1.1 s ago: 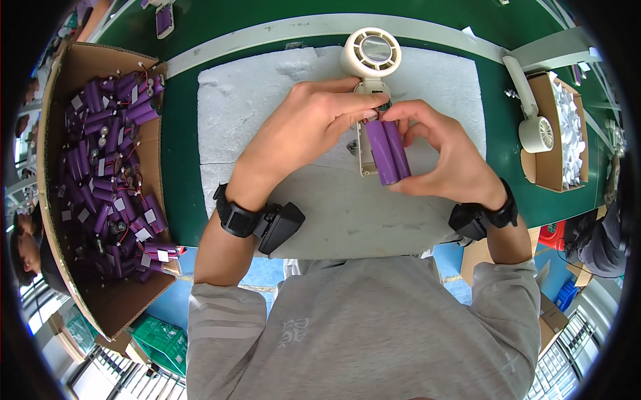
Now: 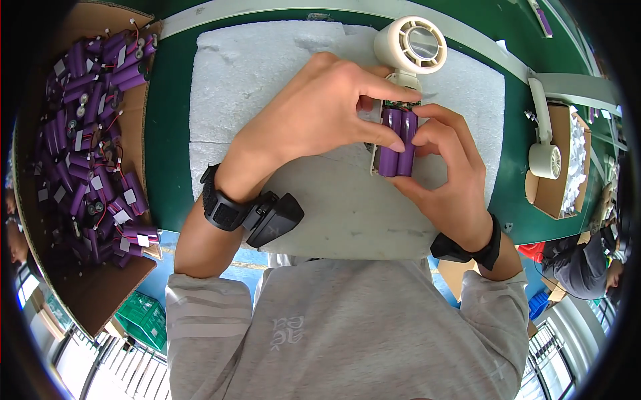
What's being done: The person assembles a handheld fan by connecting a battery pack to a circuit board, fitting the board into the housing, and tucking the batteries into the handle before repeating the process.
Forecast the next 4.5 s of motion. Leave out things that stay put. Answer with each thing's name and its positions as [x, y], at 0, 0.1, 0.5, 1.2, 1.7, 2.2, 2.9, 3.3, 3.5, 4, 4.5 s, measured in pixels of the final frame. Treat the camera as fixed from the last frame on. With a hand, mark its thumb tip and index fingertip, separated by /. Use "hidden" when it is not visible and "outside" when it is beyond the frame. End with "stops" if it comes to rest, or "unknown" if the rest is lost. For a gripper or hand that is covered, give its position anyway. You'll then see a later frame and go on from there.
white handheld fan housing: [405, 82] [405, 80] [413, 71] [408, 80] outside [533, 9] stops
purple battery pack: [397, 143] [396, 142] [404, 133] [397, 132] outside [532, 20] stops
white handheld fan housing: hidden hidden hidden outside outside hidden [437, 174] [480, 250] [480, 250] [476, 111] [461, 96]
purple battery pack: hidden hidden hidden hidden hidden hidden hidden [500, 211] [495, 131] [456, 137] [454, 134]
left hand: [392, 134]/[415, 97] [391, 140]/[415, 96] [395, 131]/[420, 85] [395, 131]/[420, 81] [379, 95]/[392, 62] [347, 69]/[355, 45] [127, 194]/[122, 178] [451, 192]/[482, 177] [480, 163]/[490, 138] [417, 132]/[410, 107] [420, 119]/[427, 101]
right hand: [390, 175]/[414, 142] [393, 175]/[415, 144] [396, 161]/[416, 114] [393, 158]/[407, 106] outside unknown

